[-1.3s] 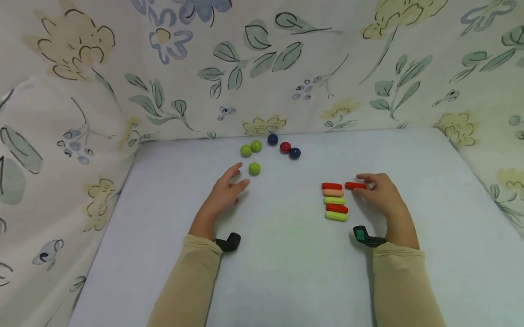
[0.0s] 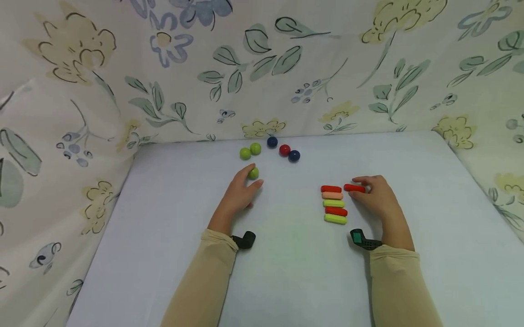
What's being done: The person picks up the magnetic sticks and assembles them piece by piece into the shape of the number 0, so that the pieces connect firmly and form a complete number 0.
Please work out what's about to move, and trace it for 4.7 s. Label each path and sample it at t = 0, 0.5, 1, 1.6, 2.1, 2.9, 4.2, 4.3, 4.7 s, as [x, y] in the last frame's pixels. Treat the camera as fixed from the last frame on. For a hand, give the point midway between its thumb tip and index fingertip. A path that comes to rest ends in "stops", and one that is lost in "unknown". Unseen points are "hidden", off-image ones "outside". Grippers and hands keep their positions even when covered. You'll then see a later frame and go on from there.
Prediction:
green magnetic ball: [254, 173] [251, 182] [251, 201] [250, 200] [252, 203] [250, 202] [246, 202] [244, 202] [243, 199]
red magnetic stick: [355, 188] [355, 187] [330, 176] [272, 202] [268, 203] [266, 201] [263, 201] [261, 200] [259, 199]
left hand: [258, 172] [256, 182] [252, 197] [251, 199] [252, 203] [252, 200] [246, 200] [245, 199] [242, 196]
right hand: [353, 188] [353, 189] [323, 178] [268, 203] [265, 206] [267, 202] [265, 200] [267, 196] [290, 165]

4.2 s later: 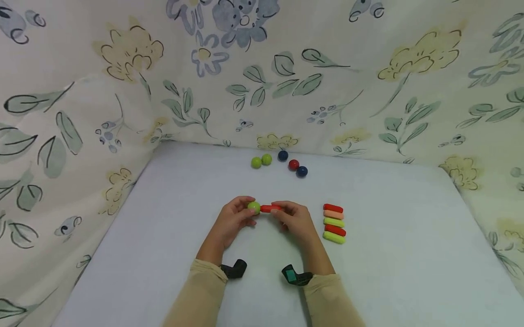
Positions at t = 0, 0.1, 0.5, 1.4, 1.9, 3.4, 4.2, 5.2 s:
red magnetic stick: [271, 209] [269, 208] [268, 207] [269, 205] [269, 203] [270, 200] [269, 199] [263, 200]
dark blue magnetic ball: [302, 171] [302, 171] [302, 171] [294, 189] [290, 198] [284, 198] [283, 198] [279, 197]
right hand: [272, 208] [275, 205] [299, 178] [292, 186] [288, 194] [284, 192] [284, 190] [278, 194]

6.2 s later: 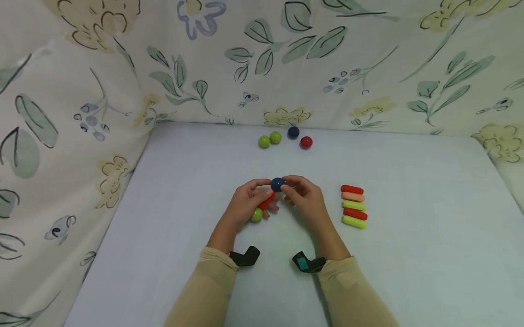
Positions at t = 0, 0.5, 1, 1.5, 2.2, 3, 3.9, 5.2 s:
green magnetic ball: [256, 215] [256, 217] [255, 215] [254, 220] [255, 222] [257, 224] [257, 223] [265, 223]
dark blue magnetic ball: [278, 184] [270, 184] [265, 180] [265, 184] stops
red magnetic stick: [352, 189] [352, 189] [351, 190] [349, 187] [347, 186] [350, 181] [285, 188] [280, 193]
left hand: [273, 188] [269, 184] [264, 181] [265, 181] stops
right hand: [282, 184] [312, 170] [358, 183] [355, 186] [352, 184] [355, 179] [287, 183] [277, 194]

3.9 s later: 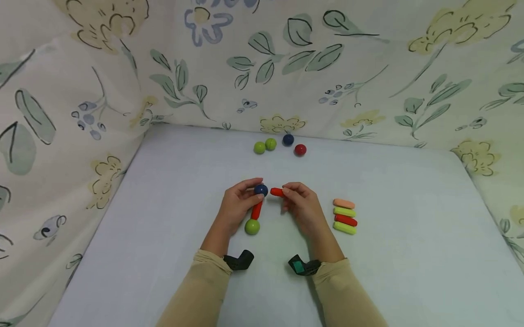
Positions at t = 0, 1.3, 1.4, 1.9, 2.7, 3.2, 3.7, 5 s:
green magnetic ball: [252, 227] [259, 227] [261, 226] [261, 231] [267, 232] [261, 233] [261, 233] [262, 224]
right hand: [282, 188] [272, 198] [271, 198] [277, 192] [276, 192] [275, 197] [274, 199] [280, 195]

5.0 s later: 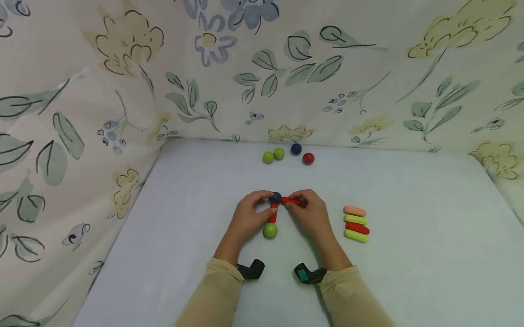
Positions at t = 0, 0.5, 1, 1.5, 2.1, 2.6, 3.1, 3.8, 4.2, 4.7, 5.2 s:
green magnetic ball: [270, 231] [267, 220] [263, 209] [262, 208] [262, 209] [261, 209] [272, 235] [272, 241] [276, 240] [269, 238] [265, 240]
red magnetic stick: [273, 213] [274, 202] [276, 199] [275, 200] [275, 200] [276, 202] [275, 218] [272, 223] [274, 223] [267, 221] [264, 222]
dark blue magnetic ball: [275, 198] [283, 191] [287, 189] [286, 190] [287, 190] [288, 194] [279, 202] [271, 206] [272, 205] [265, 204] [260, 205]
red magnetic stick: [292, 202] [297, 199] [299, 200] [298, 200] [298, 200] [299, 200] [295, 203] [289, 207] [289, 204] [281, 204] [276, 205]
left hand: [275, 203] [276, 203] [275, 206] [274, 204] [274, 206] [272, 207] [273, 205] [275, 205] [275, 204] [269, 203] [264, 204]
right hand: [288, 201] [293, 198] [294, 198] [293, 198] [294, 194] [292, 197] [285, 202] [283, 205] [284, 202] [304, 183] [307, 167]

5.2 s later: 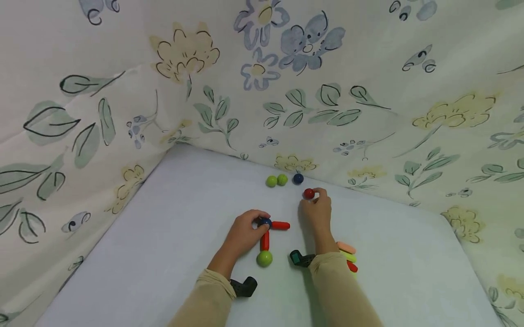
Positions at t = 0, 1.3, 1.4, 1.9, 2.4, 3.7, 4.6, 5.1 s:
red magnetic ball: [309, 193] [296, 226] stops
right hand: [309, 195] [286, 225] [285, 224] [289, 222] [290, 221] [291, 219] [299, 217] [345, 230]

